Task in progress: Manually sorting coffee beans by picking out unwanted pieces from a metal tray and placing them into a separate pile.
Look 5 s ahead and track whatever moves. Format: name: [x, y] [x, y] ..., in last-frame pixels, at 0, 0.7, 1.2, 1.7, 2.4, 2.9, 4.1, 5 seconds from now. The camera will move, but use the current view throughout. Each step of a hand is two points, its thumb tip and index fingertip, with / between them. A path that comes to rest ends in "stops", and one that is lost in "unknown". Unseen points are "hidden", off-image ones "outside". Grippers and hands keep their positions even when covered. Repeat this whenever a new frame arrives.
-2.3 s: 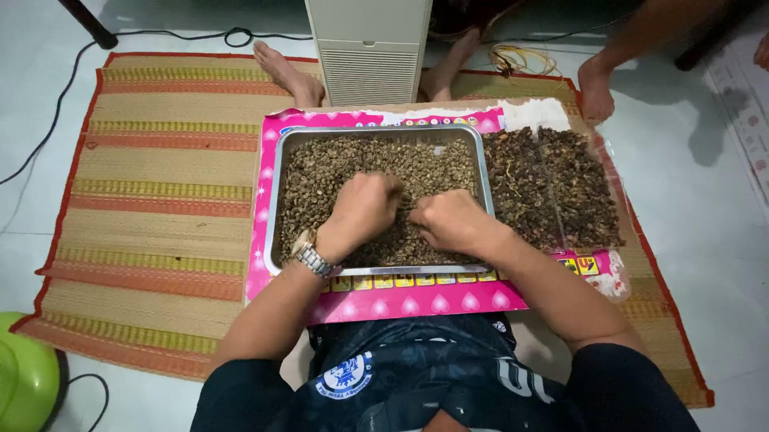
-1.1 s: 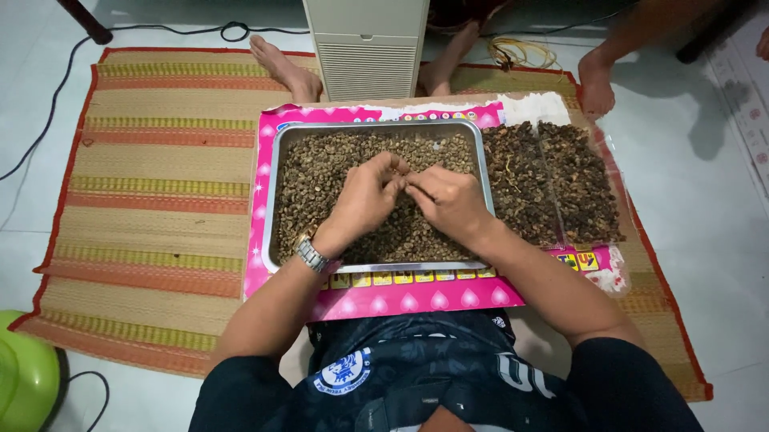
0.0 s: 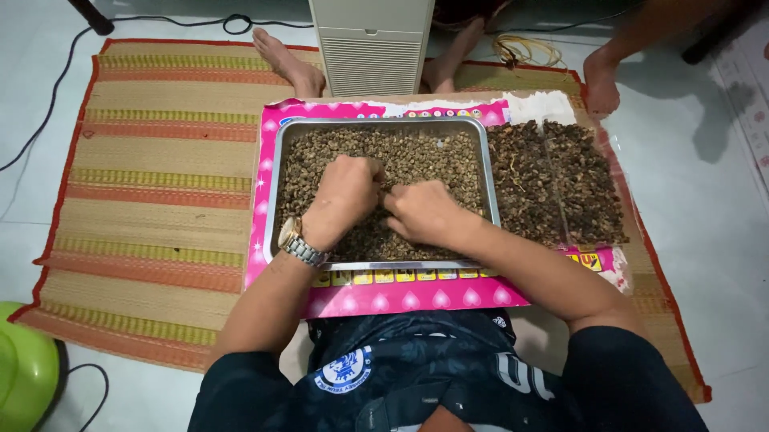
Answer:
left hand: [372, 181]/[378, 186] [391, 215]/[396, 209] [414, 151]/[427, 148] [377, 189]/[375, 190] [378, 205]/[374, 205] [394, 202]/[393, 200] [400, 202]/[400, 189] [404, 165]/[414, 166]
right hand: [391, 222]/[398, 207] [434, 205]/[441, 199] [452, 163]/[460, 168] [417, 190]/[418, 176] [418, 182]/[419, 183] [437, 150]/[434, 147] [488, 156]/[488, 144] [414, 176]/[414, 165]

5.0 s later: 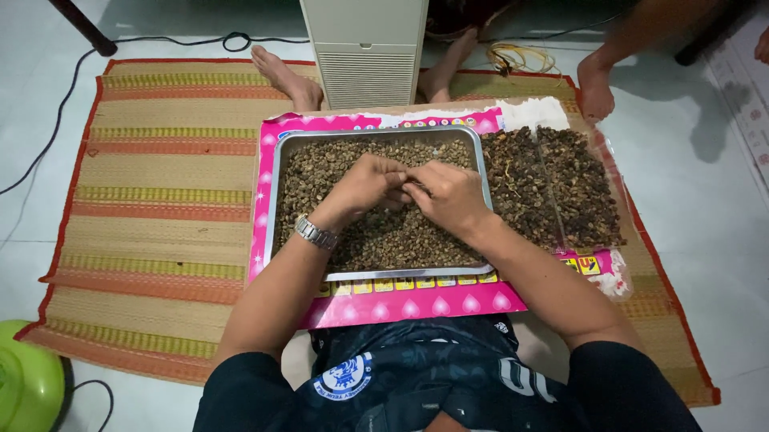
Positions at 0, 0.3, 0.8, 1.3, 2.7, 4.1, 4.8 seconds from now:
left hand: [400, 175]/[411, 176] [404, 179]/[413, 181] [394, 180]/[396, 174] [398, 212]/[402, 207] [404, 173]/[414, 174] [404, 194]/[403, 193] [370, 123]/[413, 149]
right hand: [410, 186]/[410, 175] [410, 183]/[412, 177] [493, 157]/[500, 156] [443, 192]/[446, 183] [411, 177]/[409, 170] [472, 159]/[471, 151] [418, 176]/[414, 164]

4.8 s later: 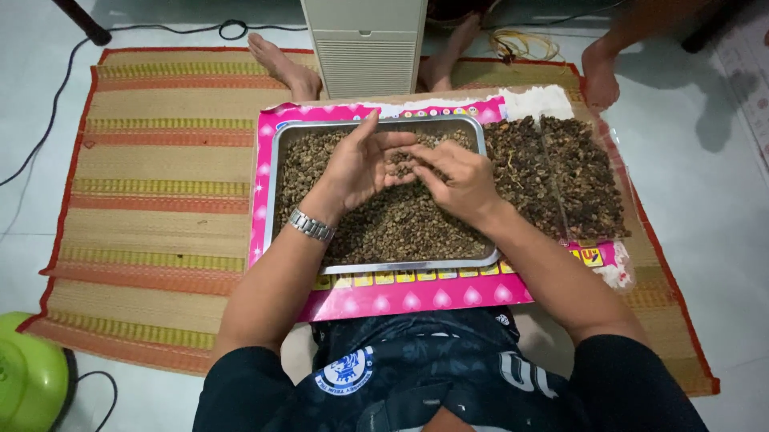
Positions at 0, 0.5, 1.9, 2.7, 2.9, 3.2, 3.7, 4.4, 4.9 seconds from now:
left hand: [369, 110]/[412, 137] [394, 118]/[427, 146] [410, 141]/[423, 164] [342, 190]/[338, 191] [346, 224]/[344, 218] [350, 218]/[352, 220] [372, 171]/[374, 172] [342, 185]/[342, 192] [374, 189]/[375, 186]
right hand: [418, 164]/[413, 152] [415, 164]/[418, 163] [403, 194]/[403, 180] [392, 237]/[393, 219] [389, 255]/[394, 233] [387, 235]/[388, 229] [402, 193]/[410, 198] [400, 190]/[402, 181] [392, 215]/[402, 211]

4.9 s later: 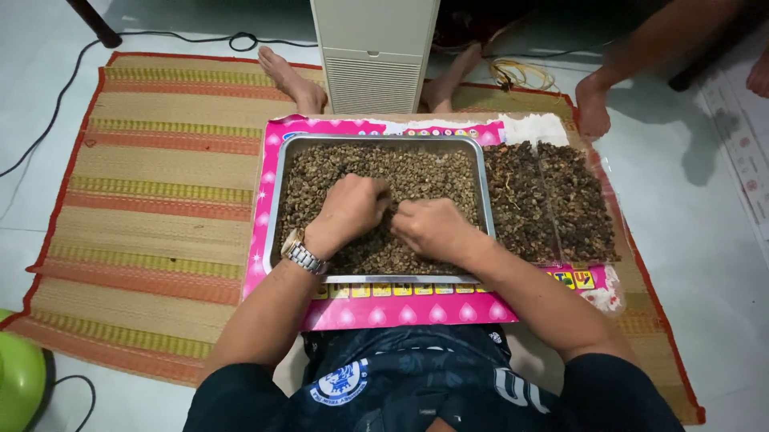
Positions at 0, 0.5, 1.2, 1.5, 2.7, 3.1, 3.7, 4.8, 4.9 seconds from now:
left hand: [381, 202]/[382, 199] [398, 198]/[405, 196] [404, 195]/[407, 194] [404, 192]/[410, 197] [395, 226]/[394, 219] [412, 236]/[414, 216] [408, 216]/[404, 211] [405, 202]/[410, 199] [402, 201]/[405, 197]
right hand: [396, 228]/[406, 225] [423, 196]/[427, 190] [406, 201]/[405, 189] [414, 196]/[413, 191] [428, 183]/[428, 177] [449, 183]/[446, 184] [446, 209]/[452, 208] [482, 180]/[484, 168] [431, 209]/[437, 208]

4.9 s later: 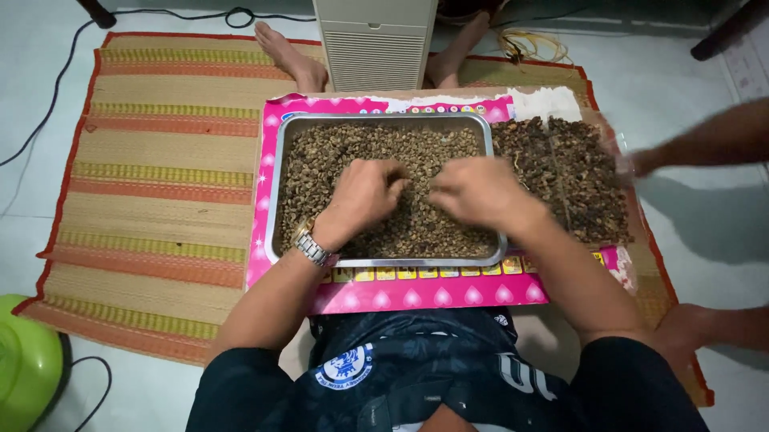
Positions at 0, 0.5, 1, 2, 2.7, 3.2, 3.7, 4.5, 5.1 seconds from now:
left hand: [403, 185]/[406, 180] [375, 221]/[370, 220] [395, 193]/[401, 173] [389, 165]/[399, 150] [366, 131]/[388, 129] [370, 143]/[387, 126] [385, 150]/[394, 136] [394, 214]/[393, 213] [407, 196]/[411, 193]
right hand: [433, 192]/[439, 192] [414, 210]/[409, 207] [421, 193]/[423, 183] [429, 183]/[418, 182] [461, 129]/[442, 122] [431, 167]/[426, 143] [430, 165]/[415, 153] [448, 149]/[435, 148] [442, 164]/[442, 162]

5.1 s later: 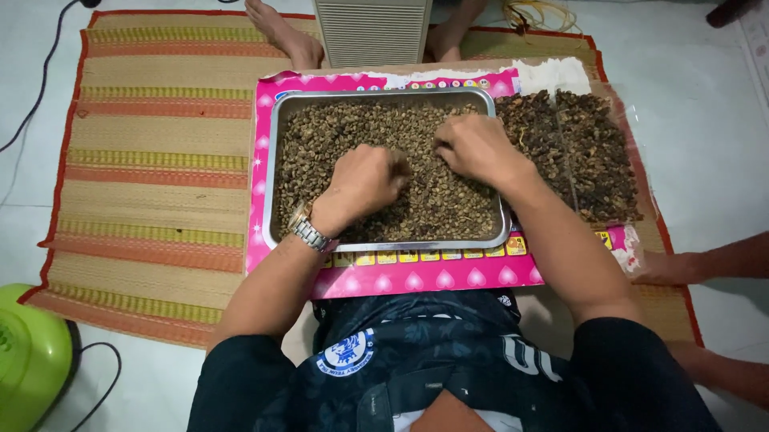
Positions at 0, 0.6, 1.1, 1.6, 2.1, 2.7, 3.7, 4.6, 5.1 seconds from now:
left hand: [406, 179]/[411, 176] [413, 155]/[413, 151] [412, 136]/[414, 129] [397, 151]/[402, 144] [404, 206]/[407, 201] [414, 221]/[416, 207] [412, 195]/[416, 194] [393, 209]/[380, 197] [391, 168]/[389, 167]
right hand: [443, 145]/[443, 143] [436, 152]/[429, 147] [425, 129]/[407, 144] [523, 110]/[517, 114] [441, 188]/[441, 178] [454, 139]/[450, 134] [454, 180]/[449, 170] [422, 221]/[421, 203] [414, 204]/[416, 199]

